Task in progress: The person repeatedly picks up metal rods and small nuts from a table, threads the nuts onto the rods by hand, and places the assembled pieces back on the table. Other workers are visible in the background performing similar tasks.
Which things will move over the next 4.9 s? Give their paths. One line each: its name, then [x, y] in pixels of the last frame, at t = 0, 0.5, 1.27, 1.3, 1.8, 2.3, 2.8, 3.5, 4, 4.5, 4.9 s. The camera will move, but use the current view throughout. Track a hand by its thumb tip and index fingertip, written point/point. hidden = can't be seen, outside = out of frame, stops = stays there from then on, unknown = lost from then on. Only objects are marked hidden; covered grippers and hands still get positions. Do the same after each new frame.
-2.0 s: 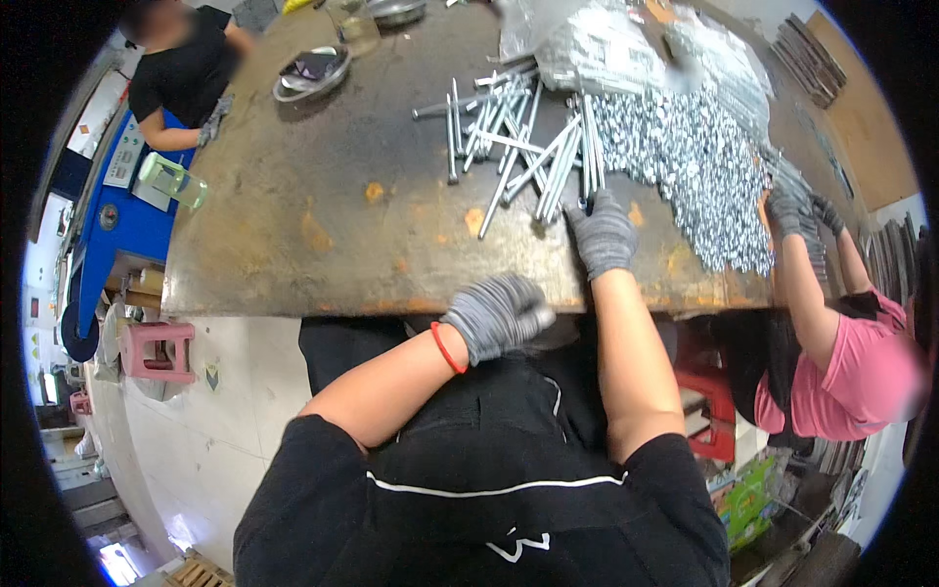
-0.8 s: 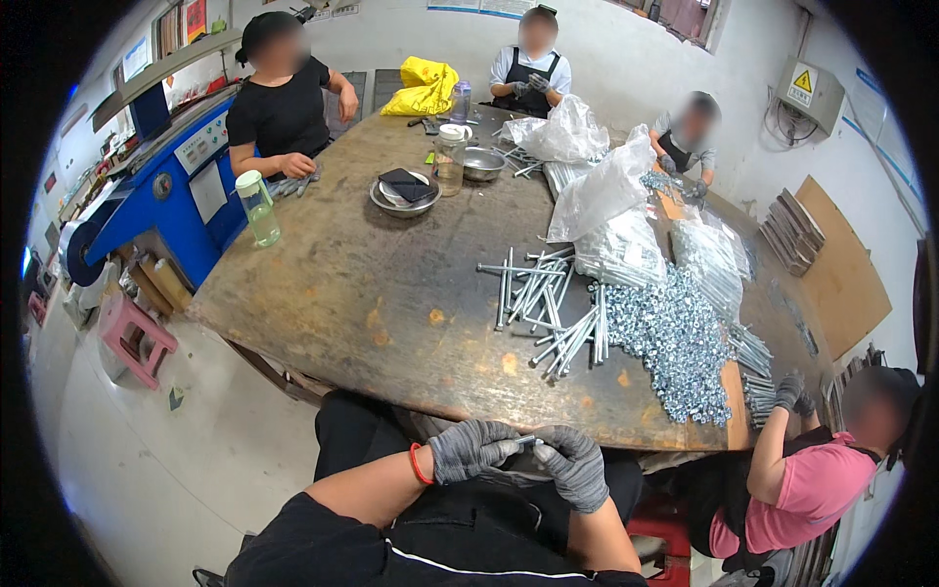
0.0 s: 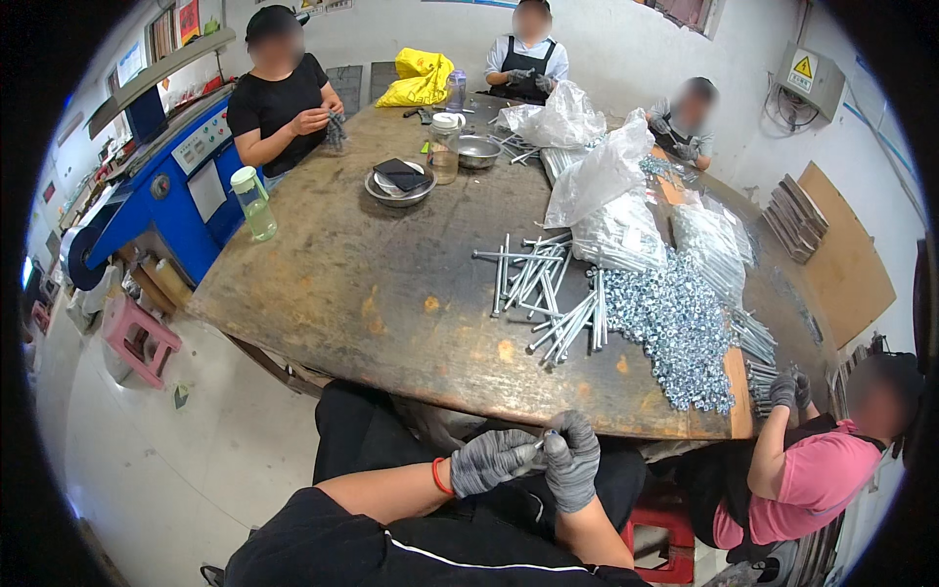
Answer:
long silver bolt: [511, 453] [517, 447] [480, 467] [478, 468] [479, 494] [501, 457] [486, 474] [465, 468] [486, 443] [485, 444] [490, 463]
small silver nut: [544, 437] [541, 435] hidden hidden hidden hidden [519, 459] hidden hidden hidden hidden
small silver nut: hidden hidden hidden hidden hidden hidden hidden hidden hidden [521, 432] [524, 457]
left hand: [535, 451]/[539, 460] [534, 461]/[546, 443] [497, 459]/[502, 470] [496, 462]/[499, 480] [493, 484]/[490, 503] [513, 456]/[517, 455] [503, 462]/[499, 483] [496, 437]/[499, 455] [504, 422]/[511, 438] [504, 441]/[506, 437] [506, 464]/[507, 465]
right hand: [553, 434]/[546, 441] [546, 426]/[537, 425] [509, 465]/[506, 454] [509, 472]/[502, 460] [507, 492]/[498, 480] [520, 433]/[529, 441] [518, 466]/[516, 452] [629, 337]/[641, 329] [639, 338]/[649, 341] [523, 439]/[525, 429] [522, 464]/[522, 454]

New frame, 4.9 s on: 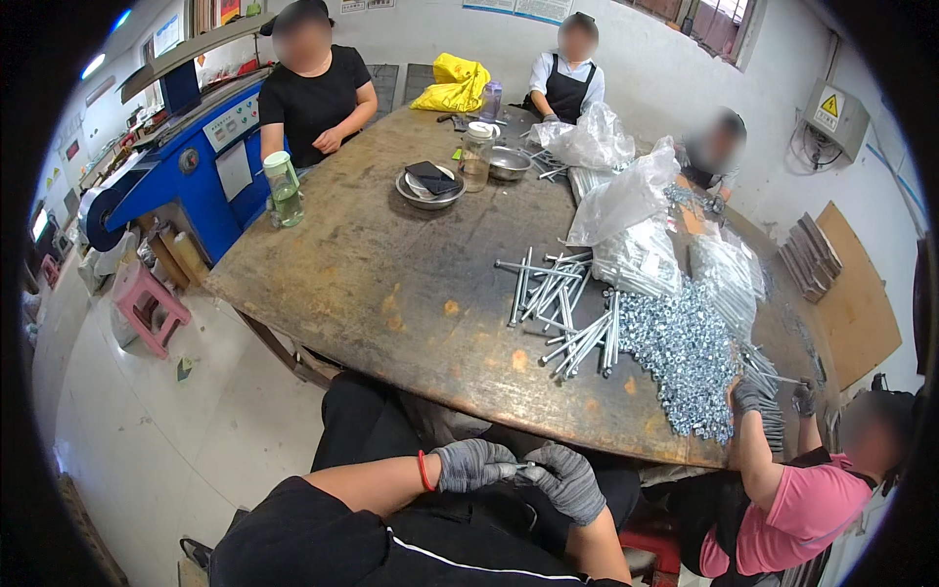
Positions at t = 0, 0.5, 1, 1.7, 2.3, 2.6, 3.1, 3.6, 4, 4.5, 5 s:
long silver bolt: [496, 468] [467, 405] [482, 442] hidden hidden hidden hidden hidden hidden hidden hidden
long silver bolt: hidden hidden [578, 338] [583, 339] [575, 344] [521, 360] [507, 439] [513, 458] [523, 468] [542, 471] [507, 459]
small silver nut: [531, 465] [488, 374] [532, 453] hidden hidden hidden hidden hidden hidden hidden hidden
small silver nut: hidden hidden hidden hidden hidden [621, 406] [554, 428] [563, 454] [570, 470] [588, 467] [545, 461]
left hand: [513, 470]/[512, 472] [484, 405]/[493, 405] [520, 457]/[518, 447] [567, 371]/[556, 357] [561, 370]/[553, 367] [523, 379]/[530, 384] [500, 449]/[508, 453] [505, 464]/[510, 473] [507, 473]/[507, 481] [531, 480]/[532, 472] [499, 470]/[500, 471]
right hand: [528, 472]/[529, 463] [513, 479]/[512, 434] [535, 473]/[540, 469] [641, 367]/[652, 369] [632, 381]/[638, 380] [616, 408]/[622, 399] [552, 437]/[549, 431] [563, 459]/[561, 450] [566, 469]/[569, 461] [622, 444]/[568, 428] [545, 458]/[547, 454]

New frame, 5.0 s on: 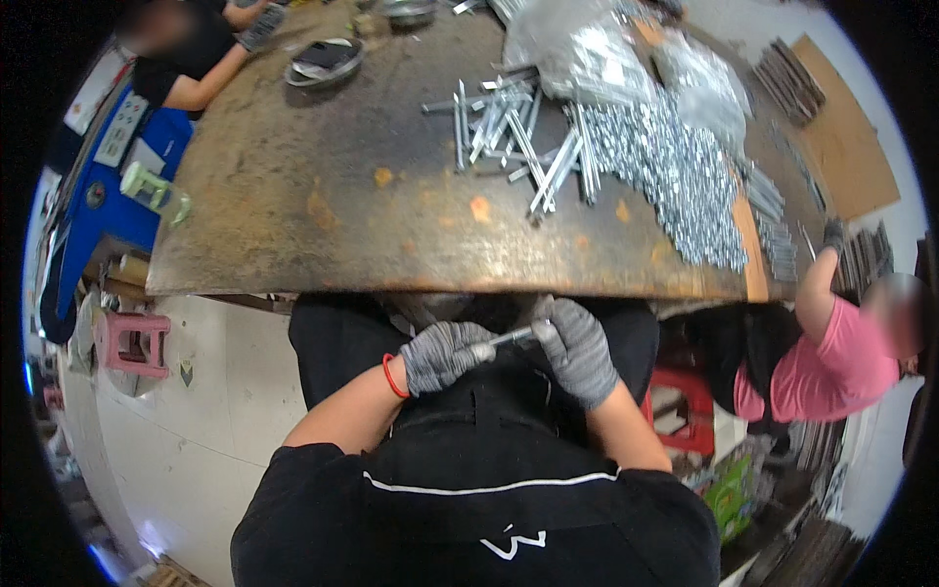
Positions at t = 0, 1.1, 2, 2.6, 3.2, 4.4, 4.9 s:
long silver bolt: [550, 181] [557, 169] [363, 245] [461, 365] [489, 398] [492, 322] hidden
small silver nut: hidden hidden [553, 233] [525, 327] [541, 346] hidden hidden
left hand: [490, 352]/[492, 350] [538, 200]/[528, 188] [406, 223]/[405, 209] [503, 335]/[509, 337] [519, 358]/[522, 374] [513, 329]/[505, 307] [533, 222]/[513, 213]
right hand: [537, 325]/[539, 319] [629, 197]/[641, 202] [553, 240]/[555, 226] [526, 336]/[524, 320] [538, 356]/[537, 339] [595, 271]/[605, 259] [622, 196]/[631, 198]

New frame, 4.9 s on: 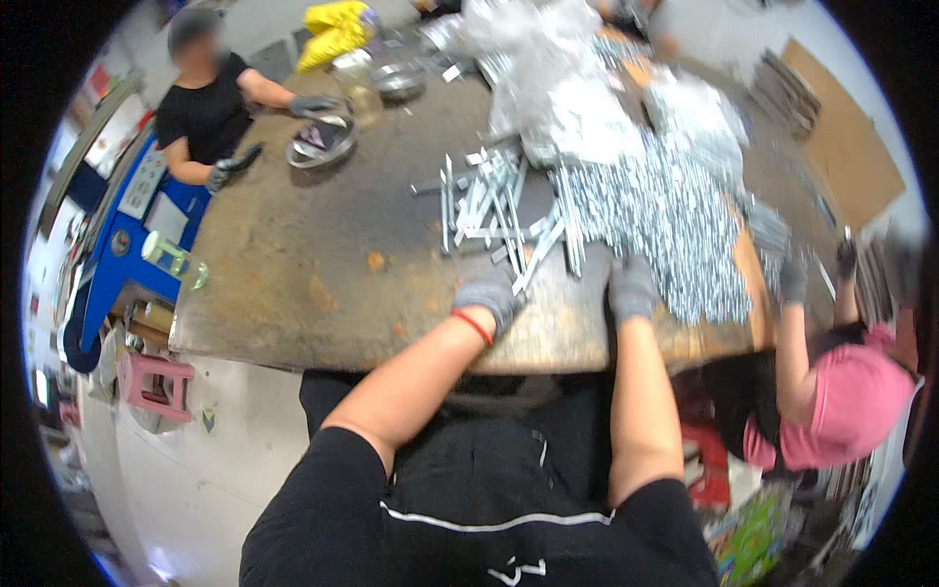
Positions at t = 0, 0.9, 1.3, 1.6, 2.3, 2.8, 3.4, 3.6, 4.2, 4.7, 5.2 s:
long silver bolt: [534, 264] [448, 396] [432, 412] [442, 423] [429, 357] [471, 420] hidden hidden hidden hidden hidden
long silver bolt: hidden [501, 247] [501, 247] [501, 247] [501, 247] [501, 247] [501, 247] [504, 240] [430, 333] [469, 404] [485, 414]
small silver nut: hidden [523, 365] [503, 378] [517, 386] [470, 300] [525, 406] hidden hidden hidden hidden hidden
small silver nut: hidden hidden hidden hidden hidden hidden hidden hidden [588, 317] [522, 377] [530, 396]
left hand: [526, 296]/[509, 287] [472, 389]/[482, 372] [465, 403]/[477, 393] [466, 416]/[477, 407] [458, 370]/[473, 369] [485, 420]/[487, 414] [515, 419]/[517, 400] [520, 317]/[509, 298] [438, 360]/[448, 347] [476, 405]/[488, 399] [491, 423]/[501, 420]
right hand: [617, 259]/[629, 260] [519, 376]/[524, 363] [510, 386]/[510, 377] [515, 397]/[516, 382] [529, 416]/[493, 360] [526, 397]/[526, 395] [613, 295]/[631, 281] [605, 251]/[631, 243] [586, 310]/[584, 307] [519, 389]/[521, 371] [525, 409]/[530, 394]

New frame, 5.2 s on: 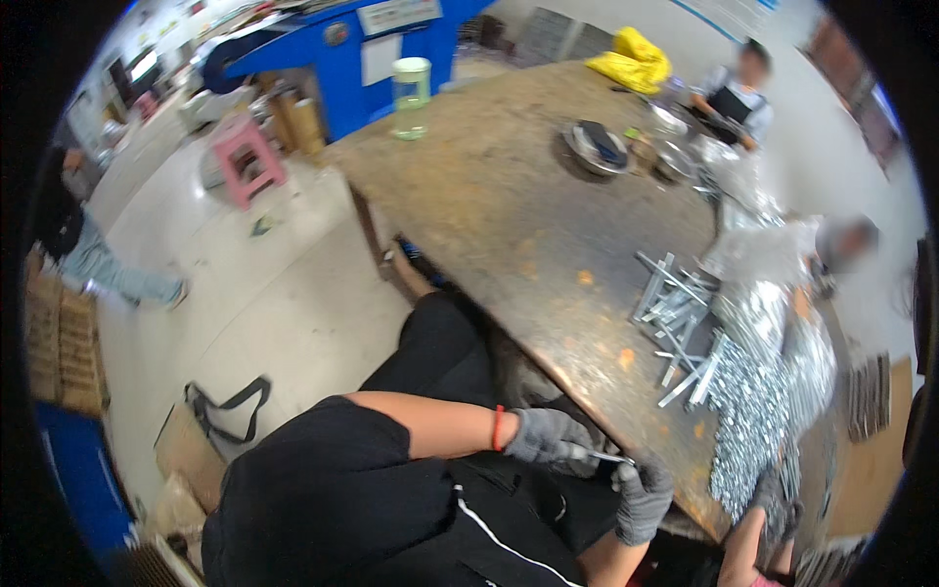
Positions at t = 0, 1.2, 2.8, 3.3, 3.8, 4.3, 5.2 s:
long silver bolt: [685, 384] [685, 384] [688, 376] [627, 390] [583, 443] [592, 465] [566, 424]
small silver nut: hidden hidden hidden [651, 438] [618, 458] [622, 479] [582, 444]
left hand: [587, 461]/[586, 464] [595, 459]/[603, 450] [663, 398]/[653, 383] [620, 397]/[632, 380] [586, 451]/[592, 449] [586, 476]/[597, 468] [582, 425]/[589, 410]
right hand: [623, 469]/[629, 461] [658, 451]/[645, 412] [696, 409]/[705, 410] [645, 443]/[656, 432] [611, 467]/[622, 449] [644, 456]/[618, 447] [651, 458]/[657, 453]

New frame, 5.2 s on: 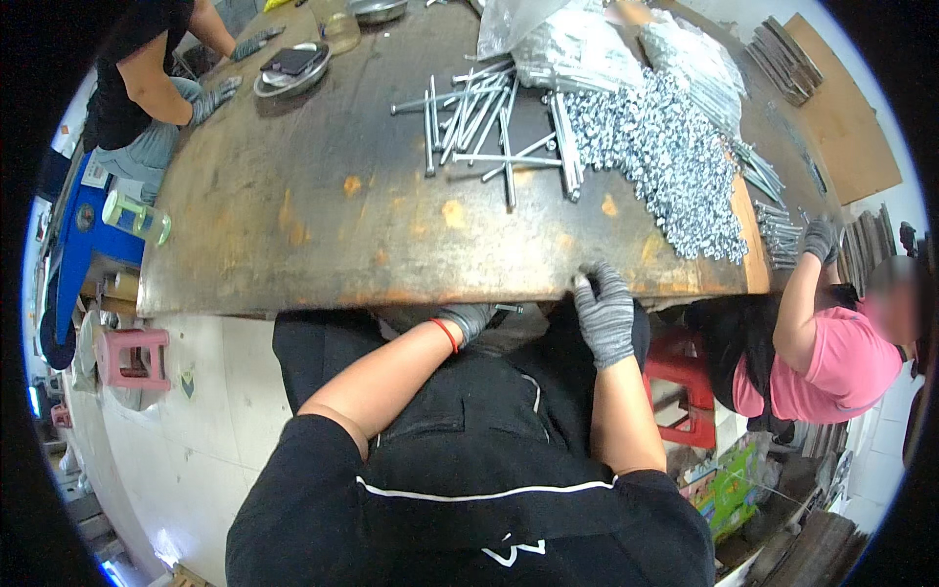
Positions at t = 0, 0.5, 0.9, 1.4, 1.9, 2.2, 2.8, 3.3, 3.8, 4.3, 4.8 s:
long silver bolt: [508, 158] [508, 158] [505, 128] [458, 282] [481, 348] [481, 364] [476, 362] [465, 440] [463, 414] [458, 412] [477, 363]
small silver nut: hidden hidden hidden [536, 267] [518, 335] [523, 353] [503, 340] [499, 434] [486, 401] [491, 402] [505, 347]
left hand: [499, 294]/[498, 273] [537, 277]/[537, 256] [510, 142]/[515, 134] [489, 283]/[498, 259] [504, 350]/[503, 347] [507, 366]/[508, 369] [501, 353]/[505, 360] [476, 416]/[480, 447] [476, 391]/[480, 418] [475, 406]/[474, 421] [497, 361]/[502, 341]
right hand: [580, 280]/[584, 268] [588, 205]/[595, 201] [593, 198]/[597, 190] [531, 275]/[533, 260] [512, 345]/[515, 329] [512, 360]/[520, 346] [500, 348]/[513, 340] [501, 444]/[489, 425] [500, 411]/[488, 402] [492, 416]/[485, 394] [502, 345]/[513, 338]

